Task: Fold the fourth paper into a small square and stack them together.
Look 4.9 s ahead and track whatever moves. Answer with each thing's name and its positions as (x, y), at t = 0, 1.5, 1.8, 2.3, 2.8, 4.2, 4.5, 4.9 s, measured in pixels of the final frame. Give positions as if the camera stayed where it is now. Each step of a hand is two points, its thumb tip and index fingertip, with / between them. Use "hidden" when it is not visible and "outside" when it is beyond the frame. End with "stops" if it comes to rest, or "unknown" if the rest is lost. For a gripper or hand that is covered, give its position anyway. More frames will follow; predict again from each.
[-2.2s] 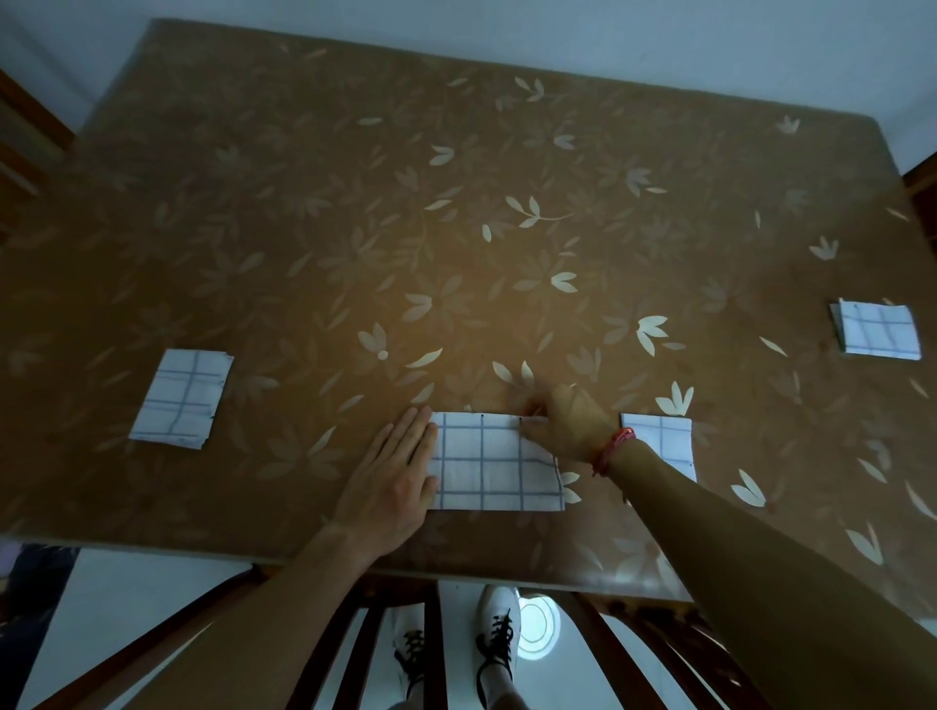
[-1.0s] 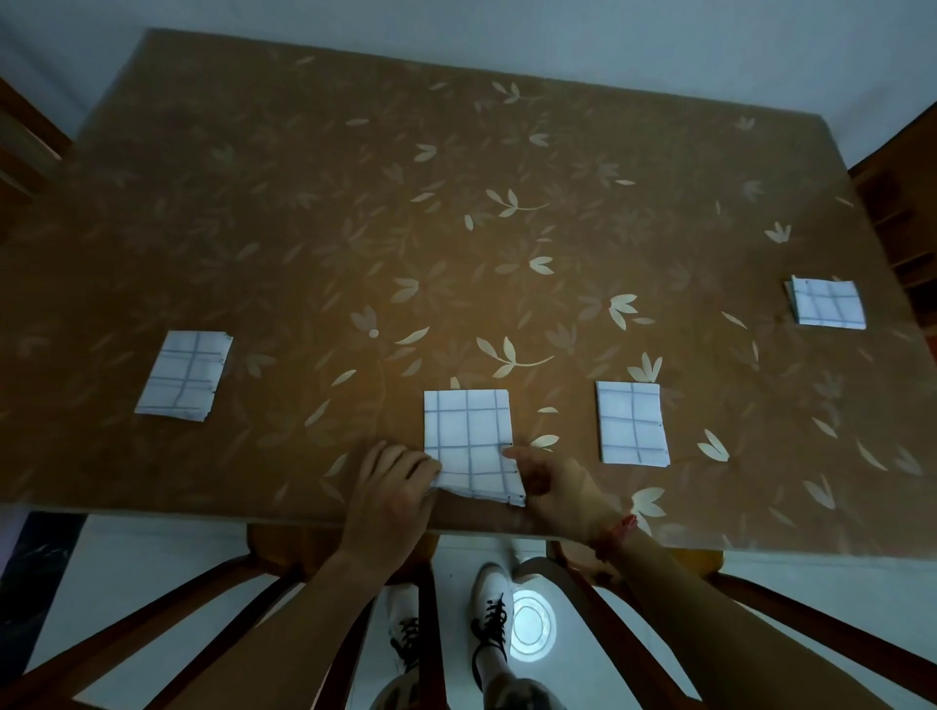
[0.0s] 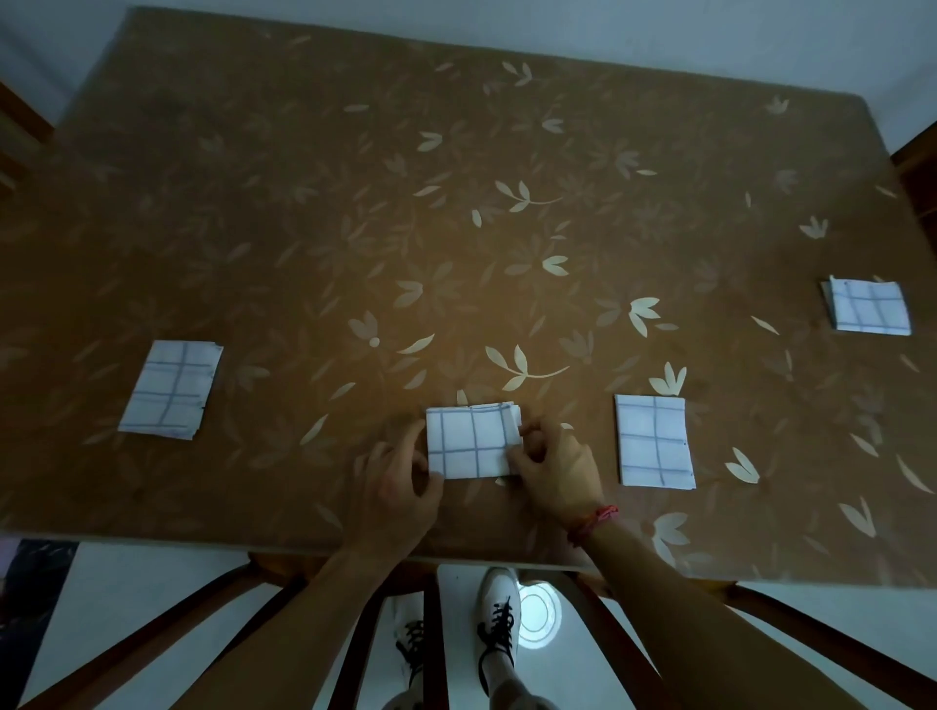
white checked folded paper: (474, 441) (465, 442) (473, 440) (480, 440) (483, 443) (60, 602) outside outside
left hand: (438, 466)/(423, 423) (444, 473)/(435, 423) (434, 478)/(437, 423) (442, 456)/(451, 413) (441, 430)/(457, 401) outside outside unknown
right hand: (512, 446)/(519, 433) (470, 451)/(482, 402) (492, 452)/(507, 401) (487, 449)/(501, 387) (492, 423)/(480, 382) (117, 511)/(129, 519) outside outside

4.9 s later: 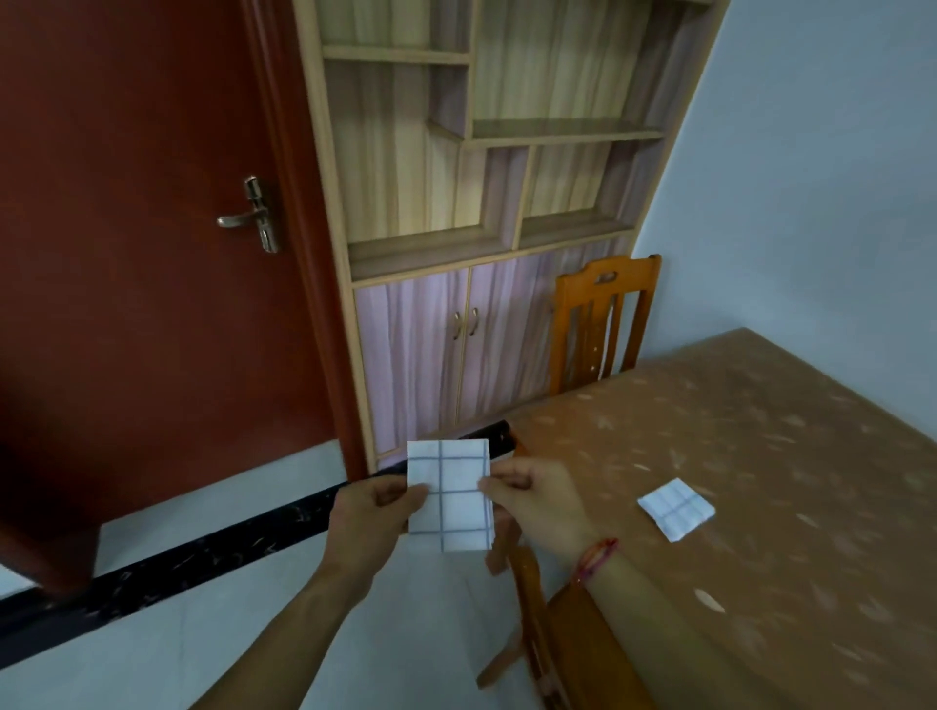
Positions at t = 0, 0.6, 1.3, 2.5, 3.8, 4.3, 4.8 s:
white checked folded paper: (449, 495) (432, 390) (604, 330) (703, 355) (765, 390) stops
left hand: (427, 486)/(431, 489) (416, 386)/(418, 383) (587, 333)/(590, 330) (684, 352)/(687, 351) (745, 382)/(749, 378) (752, 372)/(753, 374) (742, 387)/(761, 384)
right hand: (485, 483)/(478, 482) (457, 372)/(457, 372) (628, 333)/(627, 335) (726, 376)/(723, 378) (789, 412)/(791, 415) (788, 403)/(793, 403) (762, 395)/(784, 394)

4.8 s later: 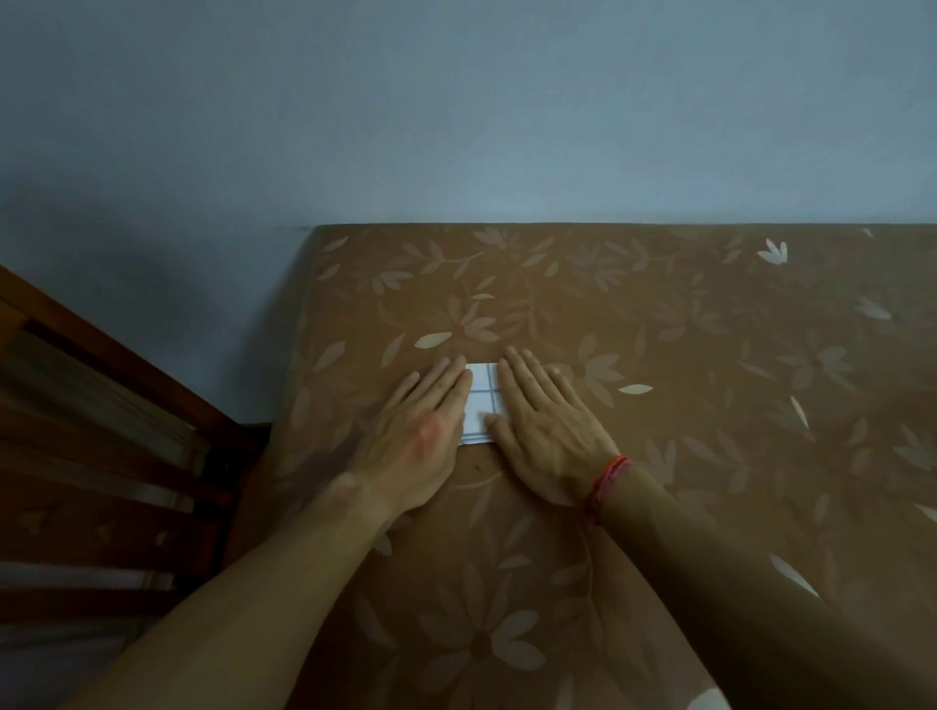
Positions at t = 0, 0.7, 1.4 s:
left hand: (449, 408)/(463, 363) (416, 370)/(421, 357) (436, 378)/(456, 379)
right hand: (497, 407)/(508, 351) (558, 370)/(531, 384) (551, 371)/(523, 382)

